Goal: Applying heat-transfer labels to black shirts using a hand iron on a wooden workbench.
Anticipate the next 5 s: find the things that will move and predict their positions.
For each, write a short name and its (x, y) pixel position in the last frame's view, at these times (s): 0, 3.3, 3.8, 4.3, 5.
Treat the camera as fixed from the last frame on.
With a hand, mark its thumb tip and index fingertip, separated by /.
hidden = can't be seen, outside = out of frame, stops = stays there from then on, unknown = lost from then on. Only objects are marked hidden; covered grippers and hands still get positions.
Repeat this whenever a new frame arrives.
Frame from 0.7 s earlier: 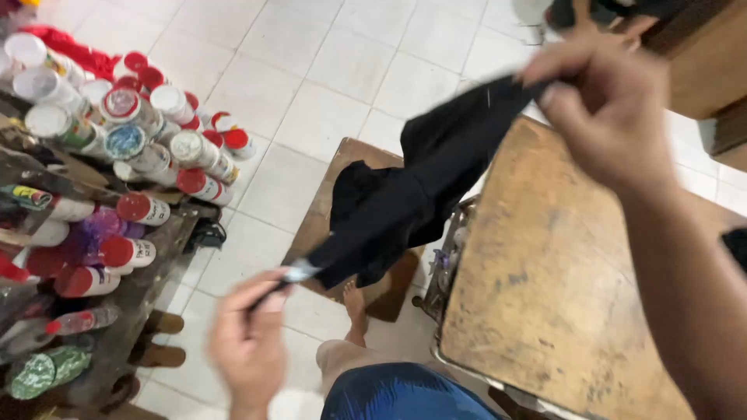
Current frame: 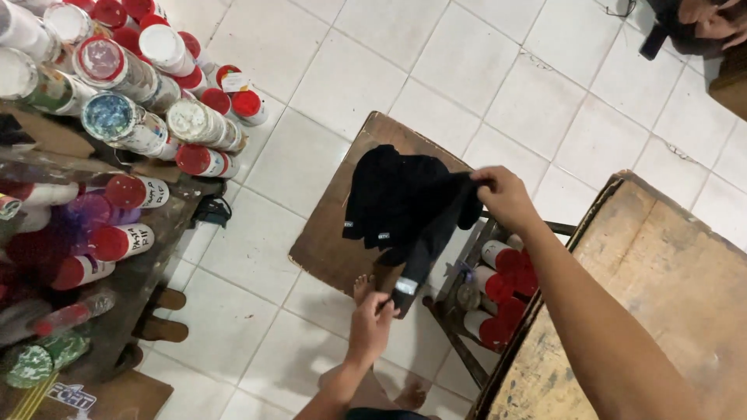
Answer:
right hand: (487, 190)/(472, 179) outside outside outside outside

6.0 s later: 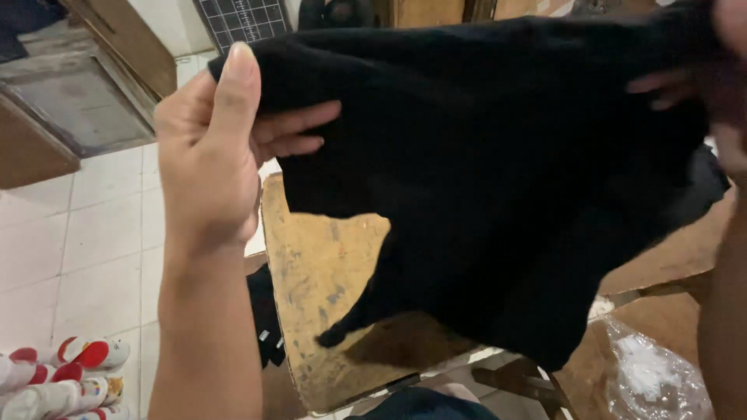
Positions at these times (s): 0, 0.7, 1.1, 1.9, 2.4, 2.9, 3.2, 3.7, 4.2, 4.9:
black shirt: (490, 163) (500, 106) (408, 241) (408, 233) (411, 224) (406, 217) (408, 220) stops
left hand: (248, 64)/(290, 90) (191, 181)/(118, 144) (364, 372)/(356, 387) (352, 324)/(347, 327) (362, 322)/(353, 329) (340, 304)/(337, 299) (337, 308)/(335, 310) (340, 307)/(335, 315) (328, 304)/(320, 310) (383, 335)/(372, 303)

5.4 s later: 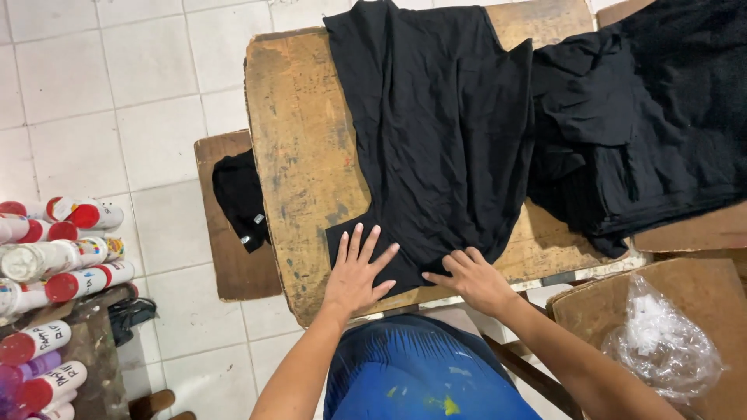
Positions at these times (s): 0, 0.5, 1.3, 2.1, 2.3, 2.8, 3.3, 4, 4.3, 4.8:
hand iron: hidden hidden outside outside outside outside outside outside outside (562, 389)
left hand: (396, 285)/(393, 241) (392, 298)/(379, 242) (379, 312)/(383, 268) (378, 272)/(359, 233) (389, 269)/(375, 229) (386, 266)/(383, 230) (402, 332)/(410, 295) (389, 399)/(377, 376) (384, 397)/(373, 378) (348, 346)/(349, 336)
right hand: (449, 281)/(434, 277) (434, 297)/(416, 274) (420, 320)/(403, 293) (379, 309)/(381, 262) (370, 298)/(376, 250) (387, 319)/(399, 276) outside outside outside (582, 357)/(561, 373)

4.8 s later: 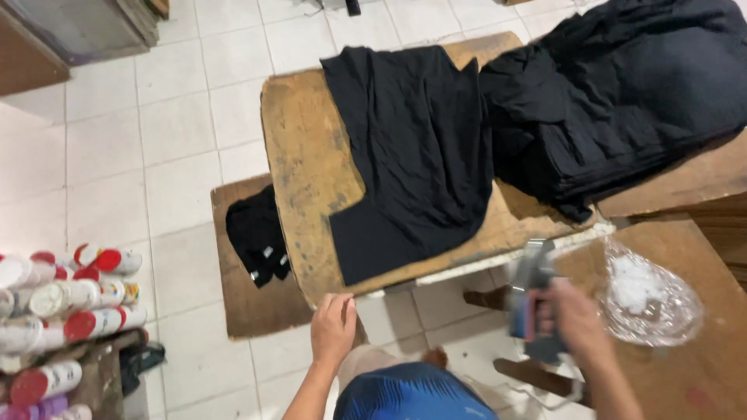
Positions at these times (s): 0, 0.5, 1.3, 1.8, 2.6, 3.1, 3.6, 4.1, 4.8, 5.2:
hand iron: (537, 301) (351, 227) (350, 212) (361, 212) (367, 232) (367, 248) (397, 281) (596, 377) outside outside
left hand: (351, 304)/(352, 297) (338, 268)/(324, 238) (346, 268)/(337, 230) (347, 271)/(335, 229) (346, 273)/(335, 235) (341, 271)/(334, 236) (338, 272)/(334, 241) (348, 388)/(324, 380) (384, 342)/(372, 329) (380, 354)/(373, 345)
right hand: (553, 279)/(539, 299) (368, 232)/(369, 253) (361, 240)/(378, 255) (373, 241)/(390, 256) (380, 255)/(396, 269) (372, 281)/(393, 292) (386, 300)/(404, 305) (584, 356)/(569, 381) outside (741, 419)/outside

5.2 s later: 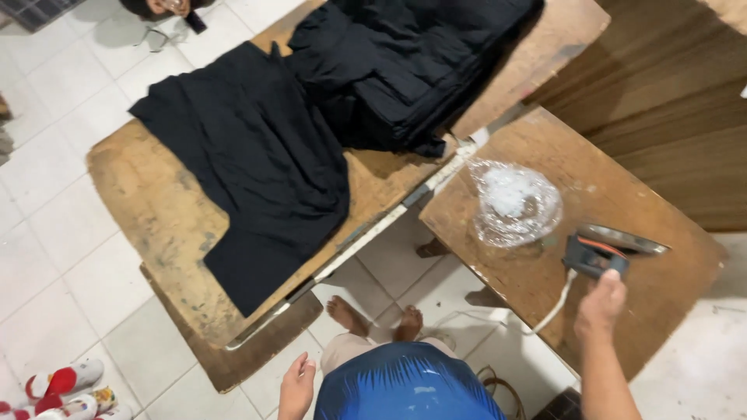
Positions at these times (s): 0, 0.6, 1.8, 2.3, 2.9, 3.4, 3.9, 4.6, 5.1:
black shirt: (257, 163) (261, 166) (235, 35) outside (304, 112) (345, 126) (340, 135) (324, 136) (346, 132)
hand iron: (607, 249) (536, 254) hidden hidden hidden hidden hidden hidden hidden
left hand: (310, 363)/(307, 355) (229, 301)/(220, 297) outside outside (107, 237)/(118, 222) (224, 274)/(229, 274) (230, 275)/(226, 279) (236, 292)/(237, 274) (244, 288)/(240, 281)

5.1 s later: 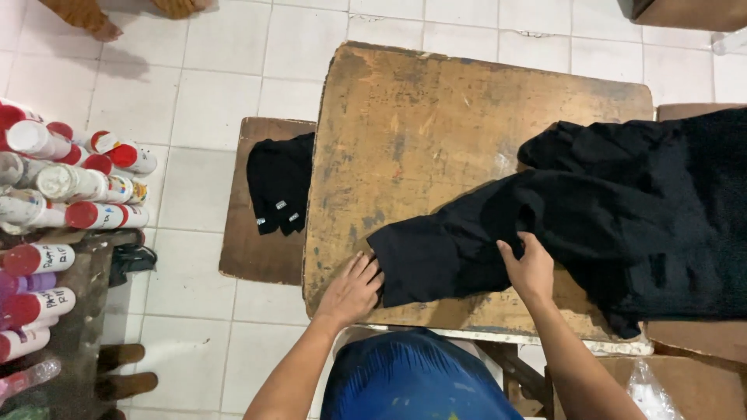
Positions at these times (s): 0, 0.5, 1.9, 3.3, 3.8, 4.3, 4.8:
left hand: (379, 289)/(380, 279) (384, 291)/(384, 276) (376, 281)/(378, 272) (398, 290)/(395, 281) (400, 291)/(397, 275) (385, 298)/(391, 269) (379, 278)/(363, 248)
right hand: (500, 244)/(518, 236) (515, 243)/(521, 245) (392, 283)/(398, 283) (436, 277)/(431, 246) (434, 279)/(430, 248) (414, 287)/(408, 254) (402, 290)/(396, 258)

